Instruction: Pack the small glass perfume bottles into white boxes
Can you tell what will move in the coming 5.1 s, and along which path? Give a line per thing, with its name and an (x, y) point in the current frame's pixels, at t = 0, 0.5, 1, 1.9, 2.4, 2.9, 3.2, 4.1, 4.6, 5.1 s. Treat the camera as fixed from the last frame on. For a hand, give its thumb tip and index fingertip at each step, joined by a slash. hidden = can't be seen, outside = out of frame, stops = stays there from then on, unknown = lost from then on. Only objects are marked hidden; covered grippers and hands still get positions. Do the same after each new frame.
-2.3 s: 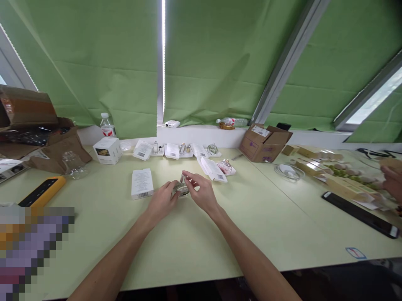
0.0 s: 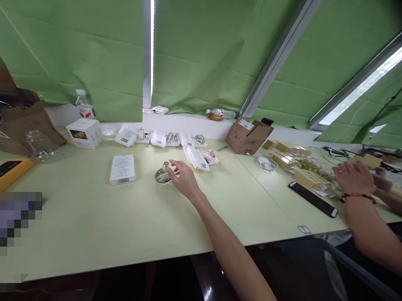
small round glass perfume bottle: (163, 176) (164, 175) (168, 169) (167, 163) stops
silver perfume bottle cap: (166, 166) (167, 165) (172, 161) (174, 156) stops
flat white box with barcode: (122, 169) (122, 169) (122, 169) (125, 171) (134, 175) (139, 177) (140, 177) (148, 169) stops
right hand: (169, 170)/(168, 161) (167, 175)/(167, 169) (172, 170)/(173, 163) (174, 165)/(171, 168) (156, 182)/(153, 179) (151, 184)/(154, 190) (151, 186)/(154, 191) (156, 185)/(156, 181) (158, 183)/(159, 178) (158, 183)/(158, 179)

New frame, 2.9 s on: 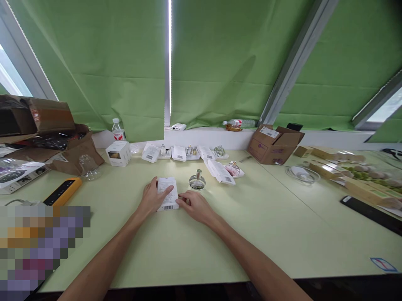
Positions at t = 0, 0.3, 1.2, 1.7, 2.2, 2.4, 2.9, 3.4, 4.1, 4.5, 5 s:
flat white box with barcode: (167, 193) (168, 193) (176, 186) stops
left hand: (171, 187)/(161, 181) (171, 187)/(167, 190) (171, 187)/(166, 171) (171, 189)/(169, 174) (168, 187)/(170, 182) (168, 187)/(170, 183) (168, 187)/(171, 182) (169, 188)/(172, 182) (168, 186)/(167, 178) (169, 187)/(171, 180) (169, 188)/(171, 183)
right hand: (178, 200)/(181, 206) (178, 202)/(181, 207) (183, 201)/(182, 197) (184, 199)/(184, 194) (184, 199)/(184, 194) (184, 199)/(183, 193) (186, 192)/(188, 173) (186, 193)/(185, 175) stops

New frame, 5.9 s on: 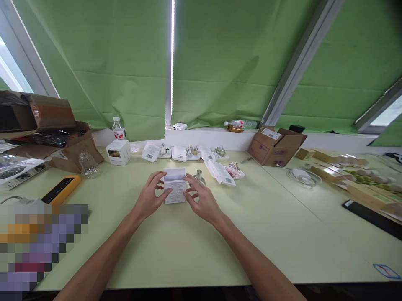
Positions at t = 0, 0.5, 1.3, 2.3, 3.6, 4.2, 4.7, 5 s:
right hand: (187, 195)/(184, 178) (187, 194)/(184, 178) (187, 194)/(184, 178) (188, 192)/(185, 176) (193, 187)/(189, 177) (203, 181)/(203, 171) (199, 183)/(199, 168) (199, 183)/(198, 169)

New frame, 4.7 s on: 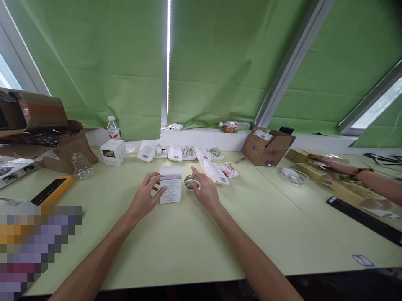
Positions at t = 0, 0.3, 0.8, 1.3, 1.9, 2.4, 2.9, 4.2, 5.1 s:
small round glass perfume bottle: (192, 181) (191, 181) (192, 182) (195, 175) (187, 180) (176, 186) (175, 187) (178, 189) (175, 189)
silver perfume bottle cap: (194, 172) (194, 173) (194, 174) (200, 171) (197, 185) (184, 191) (182, 191) (184, 190) hidden
left hand: (164, 188)/(166, 181) (164, 188)/(167, 180) (164, 188)/(167, 182) (163, 188)/(166, 183) (162, 190)/(167, 185) (162, 191)/(169, 189) (164, 192)/(168, 187) (166, 194)/(171, 186) (166, 194)/(172, 186)
right hand: (194, 182)/(194, 167) (194, 182)/(193, 169) (193, 183)/(193, 177) (196, 178)/(199, 173) (192, 189)/(191, 177) (186, 193)/(179, 182) (184, 193)/(178, 184) (182, 196)/(177, 186) (182, 194)/(176, 187)

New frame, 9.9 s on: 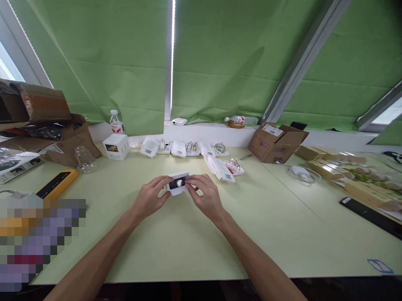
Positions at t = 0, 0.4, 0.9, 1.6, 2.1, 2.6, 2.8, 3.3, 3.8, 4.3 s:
left hand: (167, 191)/(173, 182) (167, 190)/(173, 180) (169, 188)/(171, 177) (170, 186)/(169, 177) (170, 182)/(169, 177) stops
right hand: (189, 186)/(184, 184) (190, 184)/(186, 182) (187, 186)/(185, 177) (187, 187)/(184, 181) (188, 186)/(182, 181) (188, 186)/(185, 179) (189, 186)/(185, 177) (189, 186)/(186, 172) (189, 186)/(184, 175) (189, 186)/(183, 175)

